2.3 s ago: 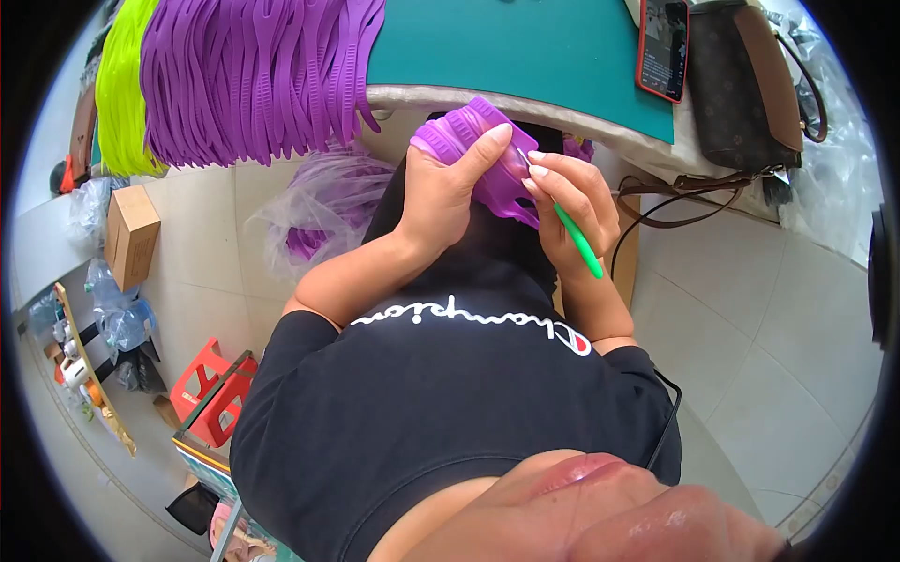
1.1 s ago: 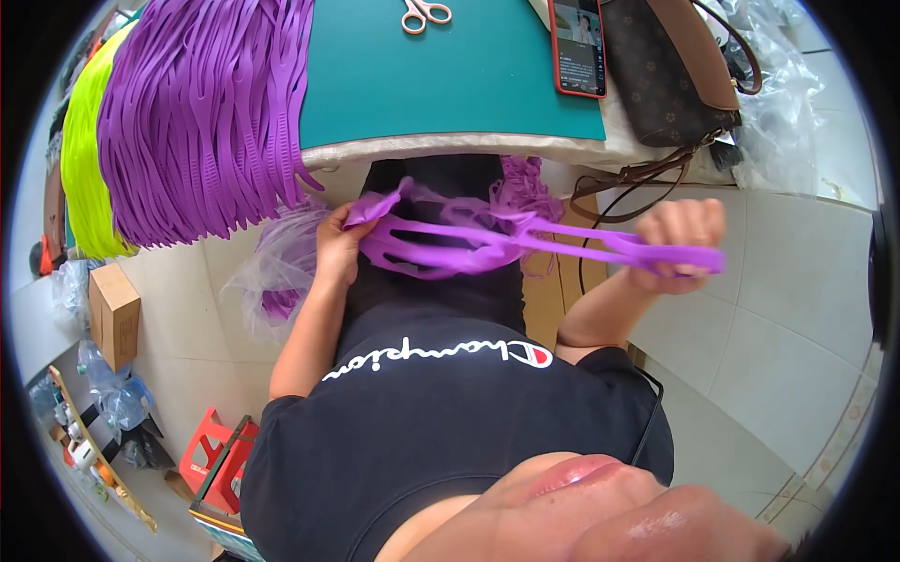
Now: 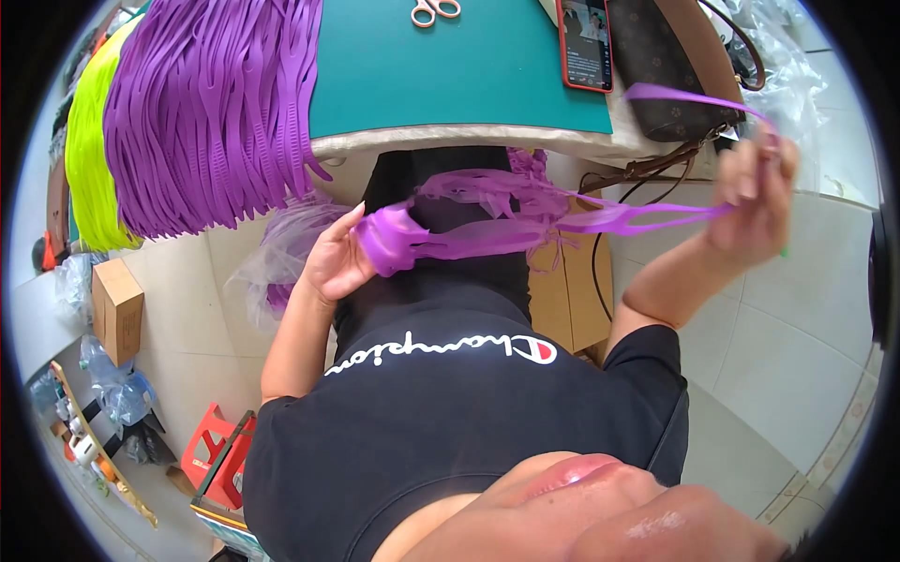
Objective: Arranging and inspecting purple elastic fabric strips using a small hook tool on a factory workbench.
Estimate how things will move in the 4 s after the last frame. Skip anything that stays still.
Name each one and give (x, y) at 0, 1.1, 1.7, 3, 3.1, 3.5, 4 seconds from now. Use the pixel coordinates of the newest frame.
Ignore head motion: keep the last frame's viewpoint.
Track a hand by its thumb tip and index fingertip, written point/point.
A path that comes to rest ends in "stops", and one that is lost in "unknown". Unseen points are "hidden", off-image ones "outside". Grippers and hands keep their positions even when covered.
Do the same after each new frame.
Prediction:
green-handled hook tool: (778, 239) (507, 219) (593, 189) (504, 260) (500, 260) (487, 255) (525, 210)
bunch of purple elastic strips: (541, 225) (419, 213) (447, 208) (440, 200) (438, 201) (439, 190) (442, 198)
left hand: (363, 204)/(396, 205) (422, 201)/(415, 175) (405, 220)/(406, 201) (436, 179)/(441, 174) (437, 180)/(443, 177) (445, 185)/(446, 184) (453, 200)/(451, 176)
right hand: (776, 178)/(780, 166) (490, 187)/(482, 228) (584, 132)/(555, 157) (457, 253)/(480, 237) (452, 254)/(476, 238) (440, 230)/(463, 229) (471, 205)/(510, 208)

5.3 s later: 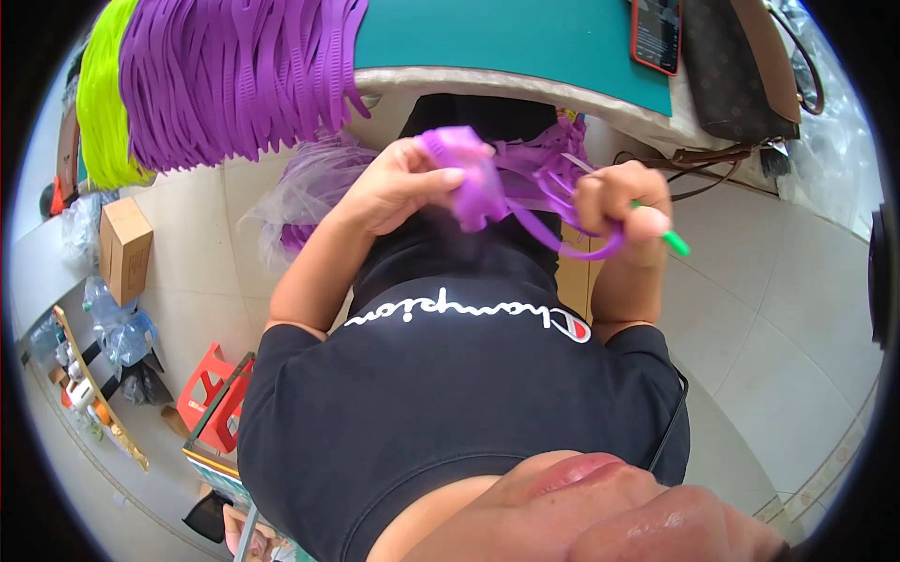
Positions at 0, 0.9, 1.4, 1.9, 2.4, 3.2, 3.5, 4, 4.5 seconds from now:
green-handled hook tool: (640, 211) (607, 184) (606, 183) (600, 188) (600, 197) (572, 184) (595, 188) (582, 188) (541, 220)
bunch of purple elastic strips: (506, 190) (509, 167) (517, 181) (506, 169) (505, 164) (488, 150) (482, 149) (476, 147) (460, 135)
left hand: (462, 174)/(481, 153) (474, 196)/(481, 151) (496, 176)/(507, 158) (501, 166)/(491, 118) (501, 177)/(494, 128) (499, 169)/(469, 96) (497, 167)/(432, 78) (496, 166)/(434, 76) (492, 169)/(414, 82)
right hand: (661, 230)/(629, 219) (584, 138)/(573, 169) (617, 138)/(588, 197) (601, 139)/(579, 202) (582, 149)/(585, 178) (531, 156)/(516, 167) (599, 158)/(534, 189) (603, 154)/(534, 203) (505, 186)/(507, 202)

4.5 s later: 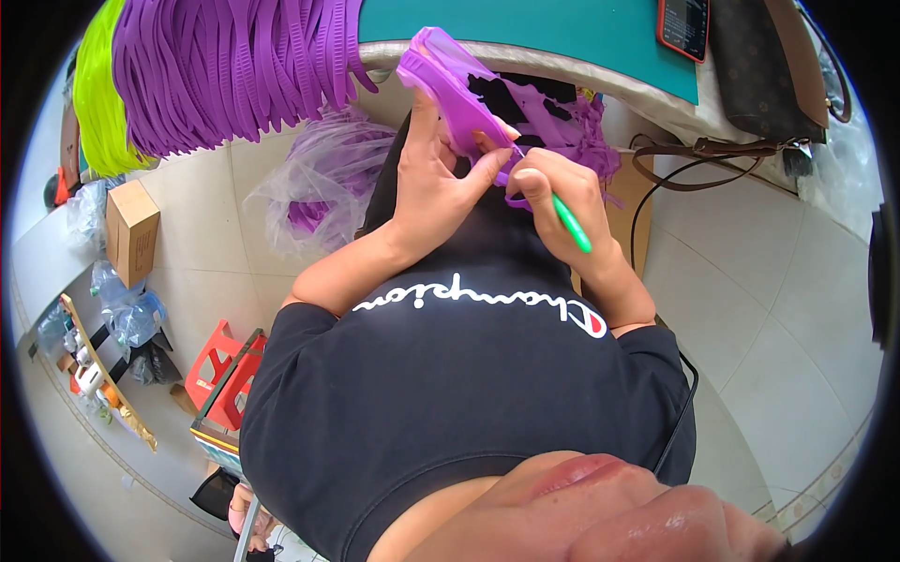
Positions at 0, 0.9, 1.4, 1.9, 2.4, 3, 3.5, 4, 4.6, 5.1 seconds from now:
green-handled hook tool: (557, 207) (686, 150) (606, 173) (627, 186) (599, 202) (594, 204) (591, 178) (605, 162) (732, 183) (600, 170)
bunch of purple elastic strips: (471, 115) (538, 159) (519, 156) (525, 178) (522, 172) (519, 169) (513, 155) (519, 160) (532, 170) (496, 177)
left hand: (505, 151)/(420, 58) (485, 246)/(528, 181) (503, 150)/(525, 135) (506, 140)/(534, 140) (516, 157)/(526, 138) (515, 159)/(524, 137) (515, 152)/(515, 148) (502, 179)/(519, 156) (309, 216)/(334, 198) (454, 255)/(499, 134)
right hand: (519, 171)/(520, 185) (701, 109)/(652, 151) (573, 130)/(563, 143) (622, 159)/(587, 198) (590, 169)/(558, 189) (575, 169)/(551, 187) (559, 134)/(547, 143) (584, 118)/(582, 110) (726, 153)/(723, 152) (544, 156)/(523, 159)

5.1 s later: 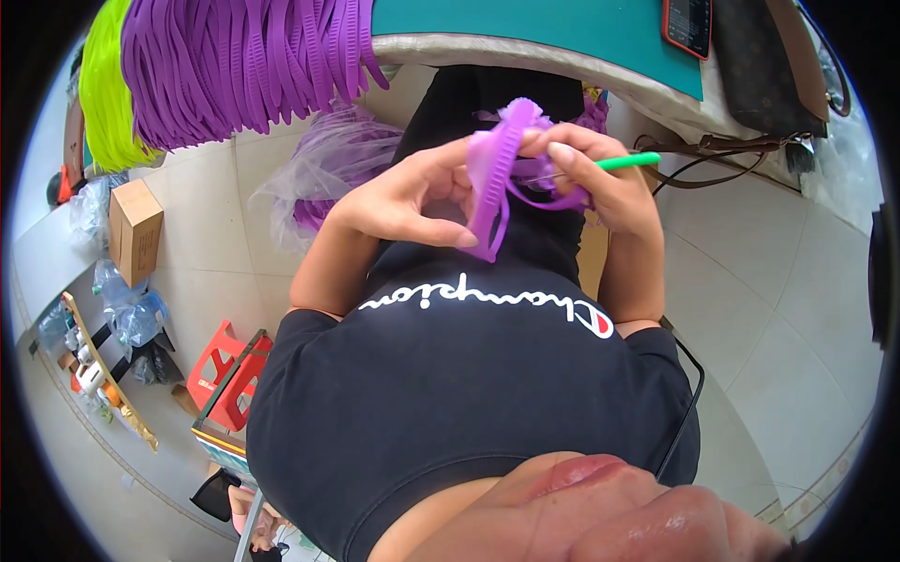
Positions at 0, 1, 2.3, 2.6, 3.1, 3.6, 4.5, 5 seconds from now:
green-handled hook tool: (612, 163) (592, 162) (617, 216) (611, 211) (618, 192) (600, 172) (612, 191) (575, 210)
bunch of purple elastic strips: (509, 169) (527, 155) (538, 158) (541, 159) (540, 152) (541, 154) (532, 137) (517, 129)
left hand: (467, 246)/(511, 127) (522, 184)/(518, 180) (535, 145)/(543, 131) (536, 146)/(544, 132) (528, 142)/(536, 123) (525, 162)/(536, 131) (529, 142)/(494, 59) (525, 137)/(475, 48)
right hand: (556, 149)/(535, 152) (540, 132)/(541, 147) (614, 188)/(571, 194) (604, 181)/(565, 189) (585, 142)/(565, 166) (575, 118)/(576, 108) (568, 151)/(571, 151) (526, 183)/(543, 176)

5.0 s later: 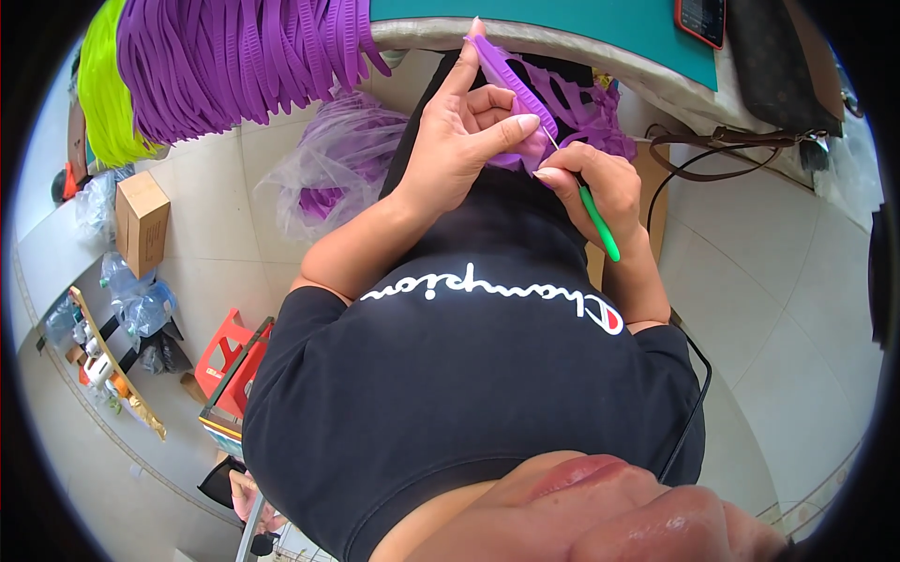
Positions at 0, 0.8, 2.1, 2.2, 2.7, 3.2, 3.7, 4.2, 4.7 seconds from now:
green-handled hook tool: (586, 201) (605, 172) (627, 206) (638, 227) (668, 223) (634, 208) (652, 186) (785, 256) (839, 340)
bunch of purple elastic strips: (526, 115) (536, 124) (550, 149) (554, 159) (583, 176) (560, 153) (573, 149) (661, 154) (728, 181)
left hand: (535, 124)/(481, 31) (535, 138)/(487, 33) (534, 116)/(516, 61) (514, 99)/(491, 52) (454, 123)/(457, 102) (524, 124)/(545, 90) (555, 163)/(564, 144) (466, 117)/(468, 108) (279, 125)/(280, 120)
right hand: (535, 172)/(553, 164) (556, 138)/(556, 144) (581, 180)/(582, 181) (588, 201)/(588, 200) (638, 198)/(624, 195) (588, 176)/(588, 178) (615, 141)/(599, 143) (809, 200)/(797, 185) (868, 306)/(863, 308)

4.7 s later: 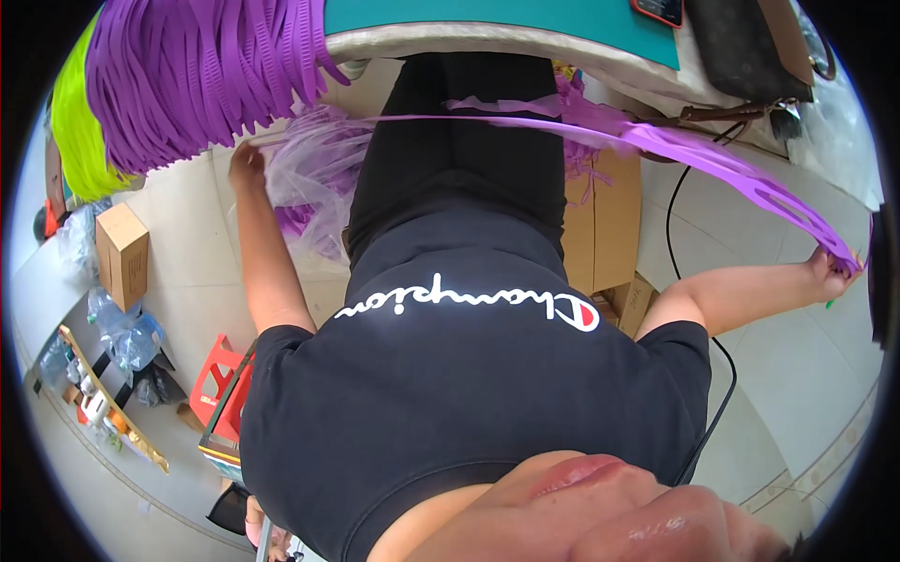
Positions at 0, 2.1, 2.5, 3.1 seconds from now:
bunch of purple elastic strips: (703, 157) (758, 170) (800, 252) (797, 266)
left hand: (241, 150)/(241, 144) (426, 87)/(428, 79) (648, 160)/(679, 137) (700, 213)/(690, 202)

